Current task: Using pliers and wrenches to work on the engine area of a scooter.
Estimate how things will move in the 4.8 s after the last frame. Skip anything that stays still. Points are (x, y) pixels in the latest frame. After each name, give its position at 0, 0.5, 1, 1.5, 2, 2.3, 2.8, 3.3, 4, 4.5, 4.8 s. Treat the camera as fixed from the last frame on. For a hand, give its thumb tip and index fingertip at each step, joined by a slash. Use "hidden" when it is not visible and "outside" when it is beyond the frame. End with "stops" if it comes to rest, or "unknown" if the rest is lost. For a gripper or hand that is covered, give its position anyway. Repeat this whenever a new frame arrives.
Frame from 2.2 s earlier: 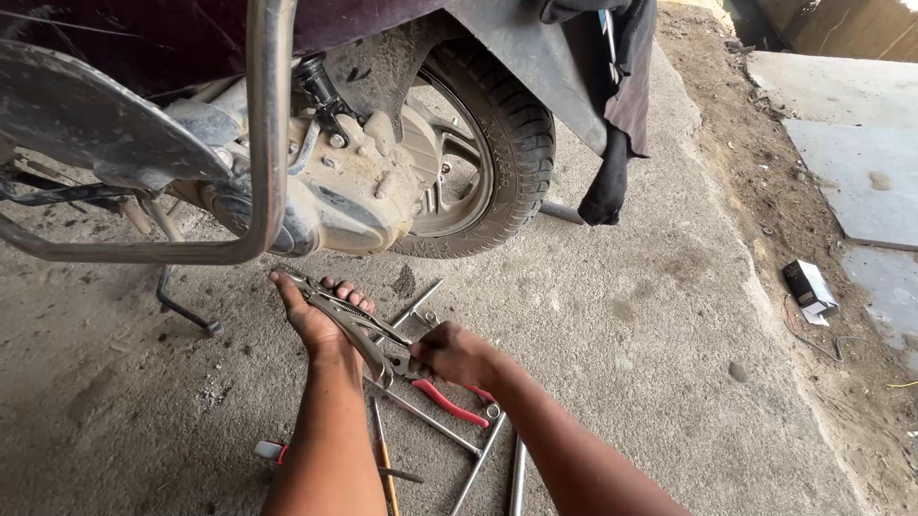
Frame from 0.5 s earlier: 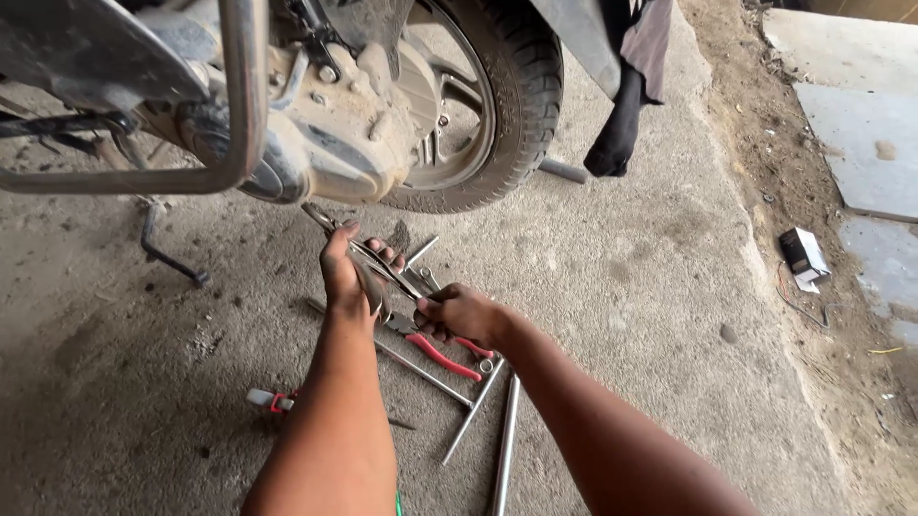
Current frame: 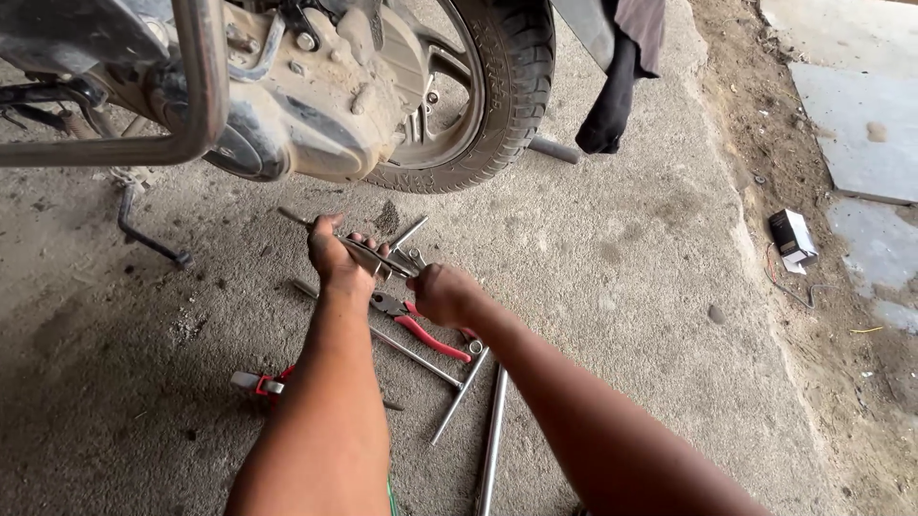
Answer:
left hand: (335, 216)/(345, 231) (353, 217)/(355, 223) (360, 226)/(361, 231) (358, 226)/(359, 230) (352, 220)/(352, 219) (351, 225)/(346, 227) (350, 219)/(350, 226) (343, 221)/(347, 228) (350, 219)/(354, 227) (358, 217)/(359, 226) (358, 221)/(358, 228)
right hand: (416, 288)/(419, 301) (423, 302)/(435, 306) (411, 314)/(422, 326) (413, 297)/(422, 318) (414, 284)/(416, 319) (433, 288)/(447, 303) (425, 282)/(450, 290) (427, 266)/(444, 276) (426, 291)/(434, 306) (416, 290)/(428, 306) (432, 278)/(442, 288)

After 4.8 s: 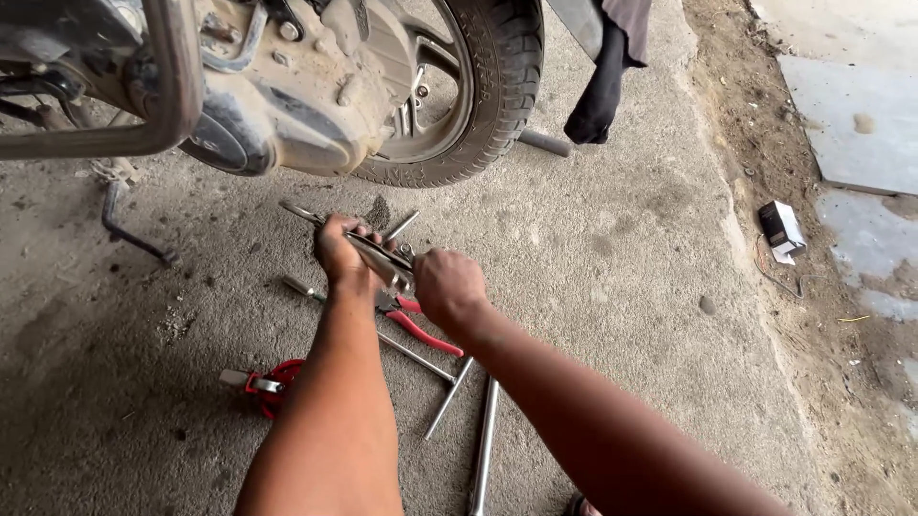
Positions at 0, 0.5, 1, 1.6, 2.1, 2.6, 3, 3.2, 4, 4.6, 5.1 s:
silver locking pliers: (361, 247) (363, 250) (359, 252) (358, 250) (357, 257) (343, 254) (326, 255) (328, 259) (336, 250) (340, 234) (365, 231)
red-handled pliers: (412, 320) (412, 320) (412, 320) (412, 320) (412, 320) (407, 318) (429, 321) (432, 297) (421, 296) (423, 295) (446, 328)
left hand: (348, 218)/(348, 225) (347, 220)/(350, 227) (335, 217)/(345, 229) (343, 216)/(347, 228) (346, 222)/(352, 231) (322, 212)/(321, 242) (286, 227)/(291, 235) (290, 225)/(291, 231) (308, 216)/(312, 220) (319, 202)/(312, 201) (318, 199)/(331, 207)
right hand: (424, 275)/(434, 286) (445, 275)/(445, 283) (418, 296)/(433, 291) (408, 304)/(431, 293) (416, 308)/(437, 305) (414, 374)/(428, 308) (444, 338)/(439, 334) (443, 310)/(447, 337) (425, 297)/(463, 333) (429, 305)/(447, 326) (450, 223)/(423, 247)

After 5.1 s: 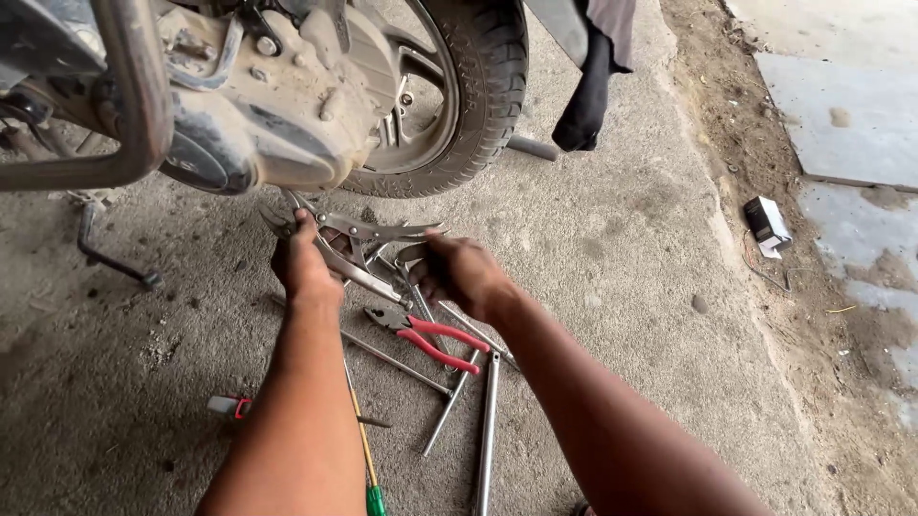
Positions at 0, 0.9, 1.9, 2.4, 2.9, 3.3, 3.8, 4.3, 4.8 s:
silver locking pliers: (347, 242) (354, 259) (359, 260) (360, 259) (360, 263) (359, 261) (358, 263) (363, 261) (366, 260)
left hand: (297, 211)/(312, 218) (270, 215)/(335, 210) (284, 230)/(324, 223) (287, 230)/(323, 228) (290, 236)/(326, 230) (290, 236)/(325, 232) (284, 242)/(323, 234) (288, 237)/(325, 233) (293, 229)/(331, 229)
right hand: (435, 231)/(408, 256) (427, 259)/(416, 284) (443, 255)/(427, 266) (443, 259)/(428, 267) (442, 263)/(429, 272) (442, 263)/(429, 273) (438, 263)/(439, 276) (450, 252)/(446, 285) (452, 252)/(452, 291)

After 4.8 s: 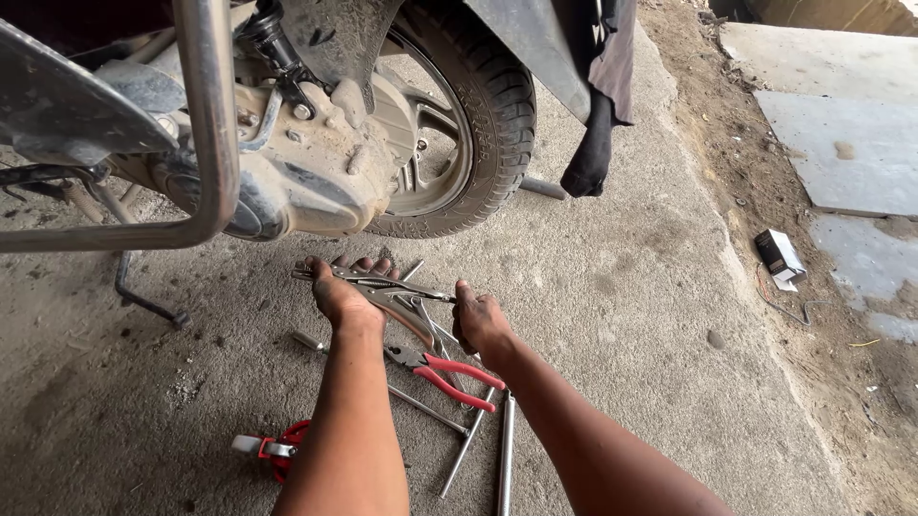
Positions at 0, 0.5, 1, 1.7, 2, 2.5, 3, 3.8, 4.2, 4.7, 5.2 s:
right hand: (460, 281)/(461, 319) (454, 288)/(444, 303) (453, 280)/(443, 304) (453, 294)/(450, 328) (447, 295)/(455, 321) (449, 285)/(454, 315) (453, 282)/(452, 311) (448, 296)/(457, 318) (448, 287)/(449, 311) (451, 287)/(451, 320) (447, 286)/(451, 312)

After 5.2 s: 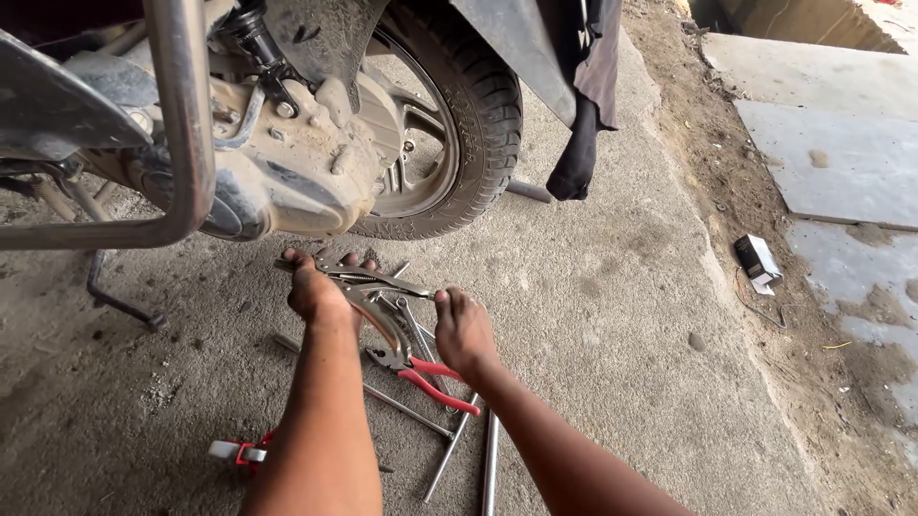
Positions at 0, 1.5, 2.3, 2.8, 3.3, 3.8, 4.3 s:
silver locking pliers: (360, 288) (392, 309) (378, 290) (380, 280) (388, 277) (394, 302) (371, 297)
left hand: (286, 254)/(328, 255) (373, 245)/(399, 282) (395, 297)/(378, 279) (398, 286)/(386, 272) (406, 289)/(400, 281) (407, 285)/(404, 281) (372, 277)/(369, 279)
right hand: (437, 288)/(441, 314) (392, 391)/(383, 369) (380, 360)/(404, 315) (355, 338)/(386, 319) (372, 339)/(414, 316) (411, 341)/(399, 341) (442, 309)/(434, 315)

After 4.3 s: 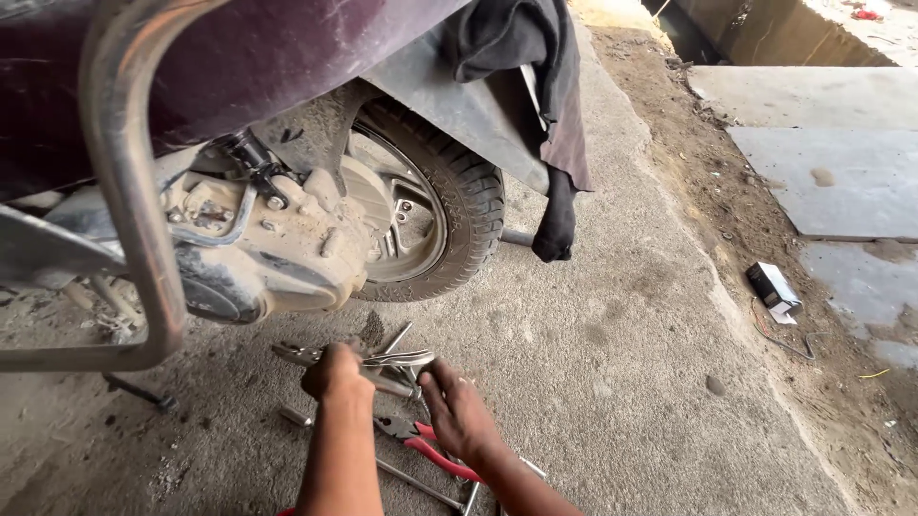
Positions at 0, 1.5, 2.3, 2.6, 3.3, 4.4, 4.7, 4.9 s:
silver locking pliers: (360, 364) (359, 376) (369, 352) (364, 353) (358, 352) (340, 341) (331, 340) (329, 342)
left hand: (362, 343)/(359, 344) (348, 366)/(338, 354) (370, 342)/(365, 338) (363, 346)/(360, 341) (357, 338)/(356, 338) (373, 330)/(350, 341) (360, 336)/(337, 341) (359, 331)/(353, 334)
right hand: (427, 373)/(422, 378) (391, 393)/(402, 405) (381, 382)/(391, 378) (394, 361)/(385, 391) (382, 368)/(387, 385) (405, 343)/(410, 361) (406, 349)/(403, 380) (393, 356)/(407, 359)

